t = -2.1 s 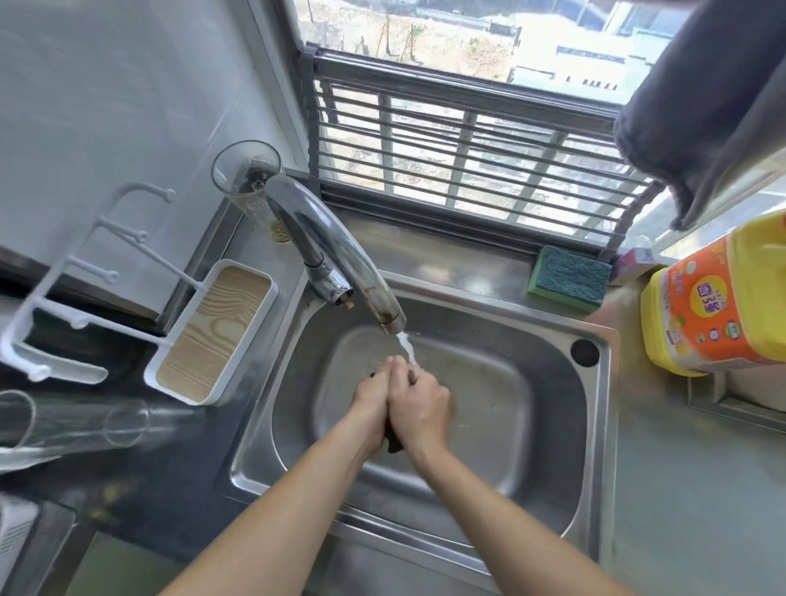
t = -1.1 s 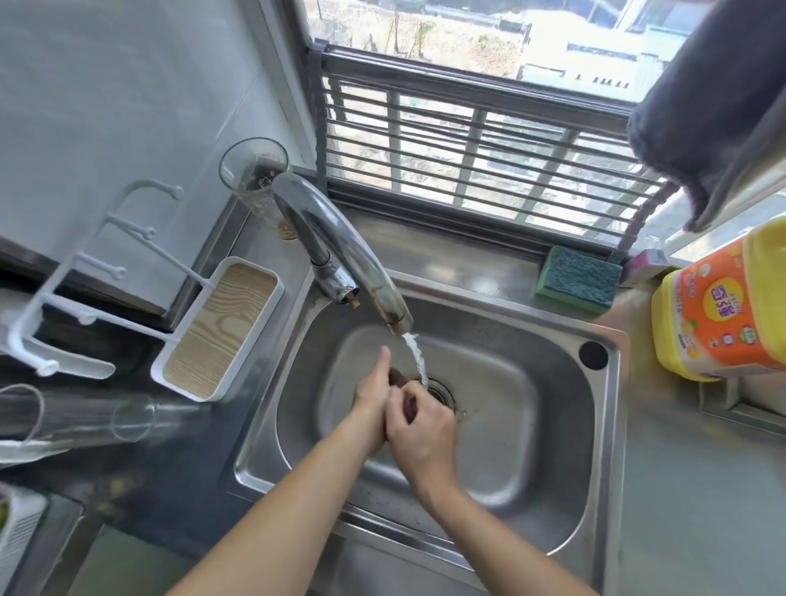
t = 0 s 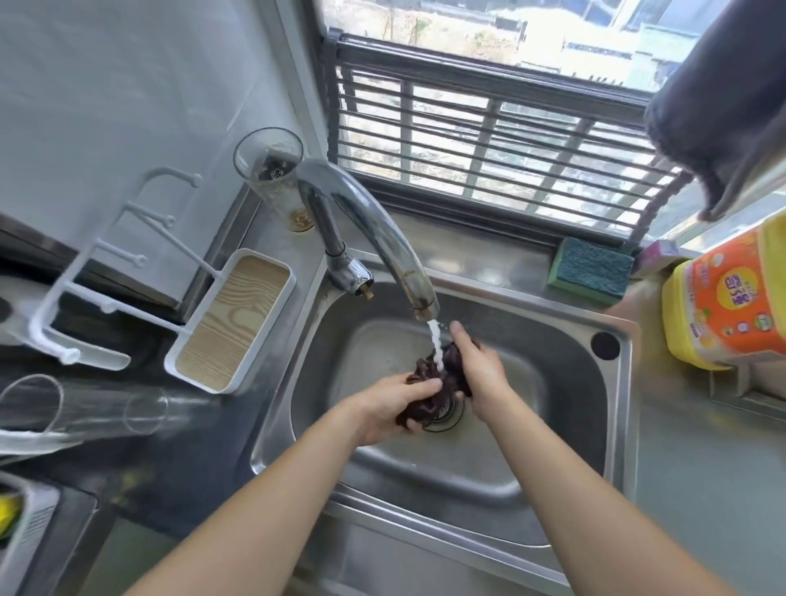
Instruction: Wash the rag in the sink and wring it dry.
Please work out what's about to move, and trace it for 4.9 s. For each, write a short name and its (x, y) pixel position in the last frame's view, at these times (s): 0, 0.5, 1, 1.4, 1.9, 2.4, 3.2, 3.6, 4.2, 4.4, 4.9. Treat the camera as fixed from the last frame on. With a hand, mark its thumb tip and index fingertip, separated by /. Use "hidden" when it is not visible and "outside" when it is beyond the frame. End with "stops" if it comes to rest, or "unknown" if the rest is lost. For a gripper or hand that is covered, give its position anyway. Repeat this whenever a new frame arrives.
dark brown rag: (437, 385) (413, 387) (421, 386) (417, 378) (431, 387) (425, 388) (420, 384) (418, 391) (435, 370) (425, 371) (433, 380)
left hand: (437, 381)/(440, 387) (423, 348)/(434, 361) (417, 365)/(430, 375) (406, 367)/(395, 359) (417, 355)/(439, 389) (417, 354)/(429, 374) (431, 337)/(432, 366) (429, 347)/(436, 367) (422, 342)/(420, 347) (418, 334)/(414, 346) (430, 340)/(442, 361)
right hand: (448, 324)/(444, 349) (430, 342)/(424, 376) (444, 349)/(451, 367) (448, 357)/(439, 356) (438, 367)/(430, 359) (426, 360)/(438, 373) (427, 367)/(425, 386) (442, 343)/(425, 363) (444, 345)/(451, 350) (428, 354)/(433, 368) (459, 350)/(446, 378)

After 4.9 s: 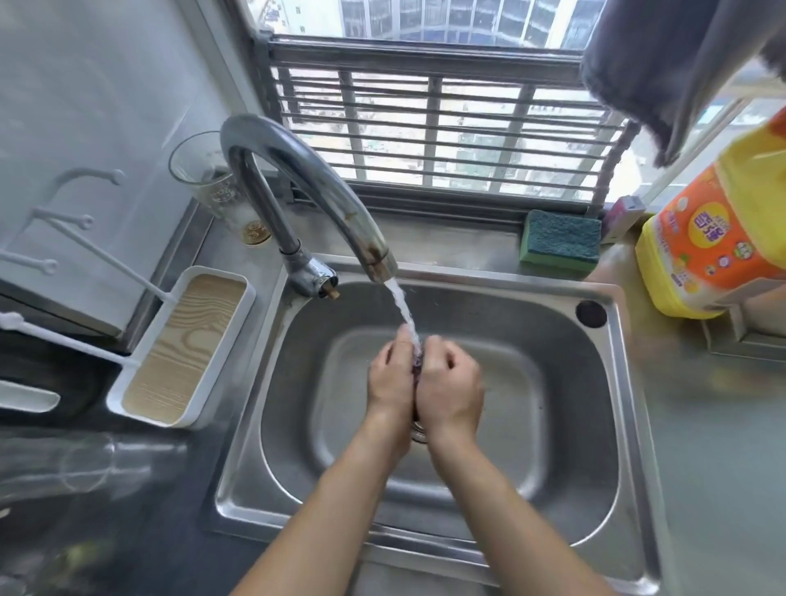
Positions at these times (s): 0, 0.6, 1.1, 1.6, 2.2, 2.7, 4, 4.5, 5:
dark brown rag: (416, 375) (417, 371) (417, 368) (414, 376) (410, 375) (411, 365) (396, 350) (408, 377) (410, 378)
left hand: (407, 332)/(423, 352) (400, 324)/(409, 344) (407, 334)/(414, 346) (414, 335)/(425, 360) (418, 328)/(429, 355) (400, 326)/(395, 342) (378, 310)/(405, 330) (321, 264)/(348, 281) (333, 282)/(370, 299)
right hand: (439, 337)/(429, 370) (417, 341)/(407, 365) (420, 326)/(442, 331) (432, 319)/(421, 349) (435, 318)/(427, 345) (416, 356)/(419, 360) (389, 314)/(399, 320) (401, 323)/(406, 324) (399, 346)/(415, 334)

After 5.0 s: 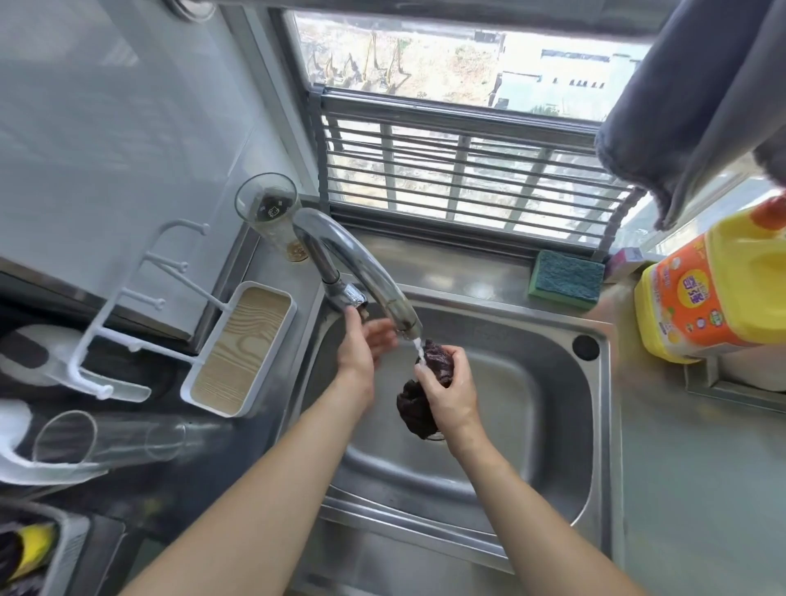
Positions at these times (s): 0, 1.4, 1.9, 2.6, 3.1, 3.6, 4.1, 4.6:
dark brown rag: (424, 393) (415, 379) (438, 387) (420, 406) (424, 416) (408, 418) (420, 424) (436, 420)
left hand: (364, 308)/(395, 324) (433, 415)/(431, 385) (416, 394)/(430, 365) (418, 433)/(408, 428) (408, 422)/(409, 403) (394, 414)/(388, 417) (438, 444)/(411, 439) (414, 415)/(424, 402)
right hand: (416, 366)/(430, 356) (428, 380)/(410, 361) (449, 357)/(428, 381) (421, 416)/(416, 399) (418, 409)/(427, 415) (412, 438)/(419, 428) (435, 422)/(441, 413) (423, 417)/(431, 420)

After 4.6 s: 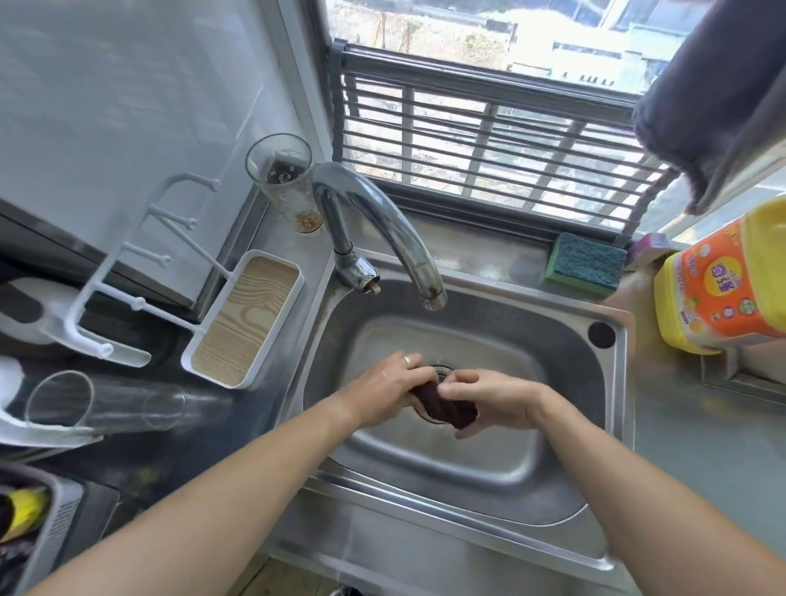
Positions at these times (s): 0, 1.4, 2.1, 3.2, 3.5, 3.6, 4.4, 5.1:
dark brown rag: (445, 402) (434, 392) (414, 404) (425, 384) (429, 373) (442, 365) (439, 372) (429, 418)
left hand: (421, 396)/(433, 383) (446, 411)/(437, 412) (400, 401)/(395, 403) (428, 383)/(425, 376) (398, 402)/(408, 375) (382, 404)/(391, 388) (408, 349)/(417, 358) (414, 363)/(433, 388)
right hand: (433, 397)/(439, 402) (449, 382)/(454, 374) (421, 423)/(430, 419) (427, 404)/(437, 396) (458, 364)/(448, 369) (492, 350)/(485, 347) (451, 368)/(463, 346) (477, 358)/(470, 338)

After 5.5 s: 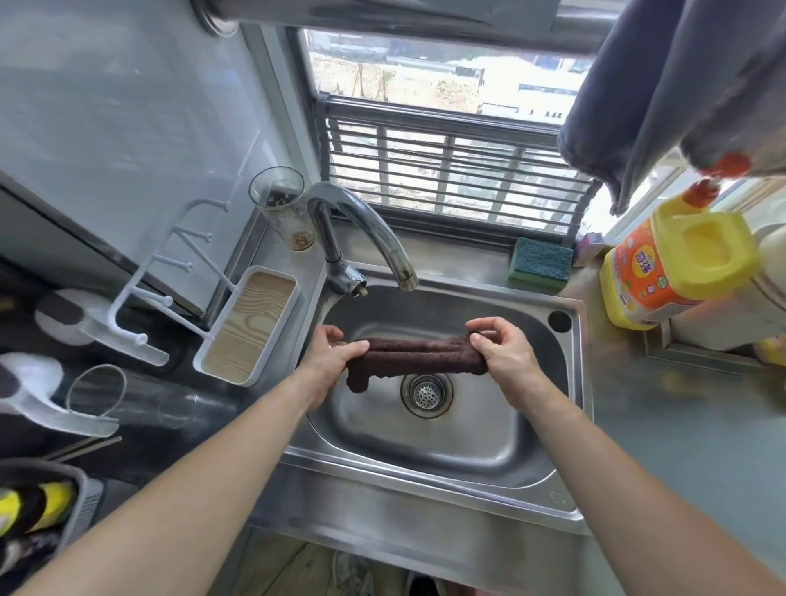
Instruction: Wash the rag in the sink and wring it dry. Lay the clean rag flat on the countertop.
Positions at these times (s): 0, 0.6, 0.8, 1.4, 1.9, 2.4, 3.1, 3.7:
dark brown rag: (415, 359) (417, 376) (415, 383) (425, 364) (426, 355) (437, 375) (636, 382) (642, 384)
left hand: (370, 344)/(345, 338) (368, 395)/(376, 368) (362, 364)/(360, 359) (379, 340)/(384, 357) (425, 362)/(417, 366) (408, 317)/(425, 345) (598, 381)/(602, 386) (627, 399)/(625, 356)
right hand: (474, 338)/(467, 329) (472, 410)/(466, 382) (473, 382)/(477, 381) (478, 342)/(477, 351) (444, 381)/(444, 337) (464, 332)/(451, 348) (673, 363)/(681, 353) (643, 399)/(650, 361)

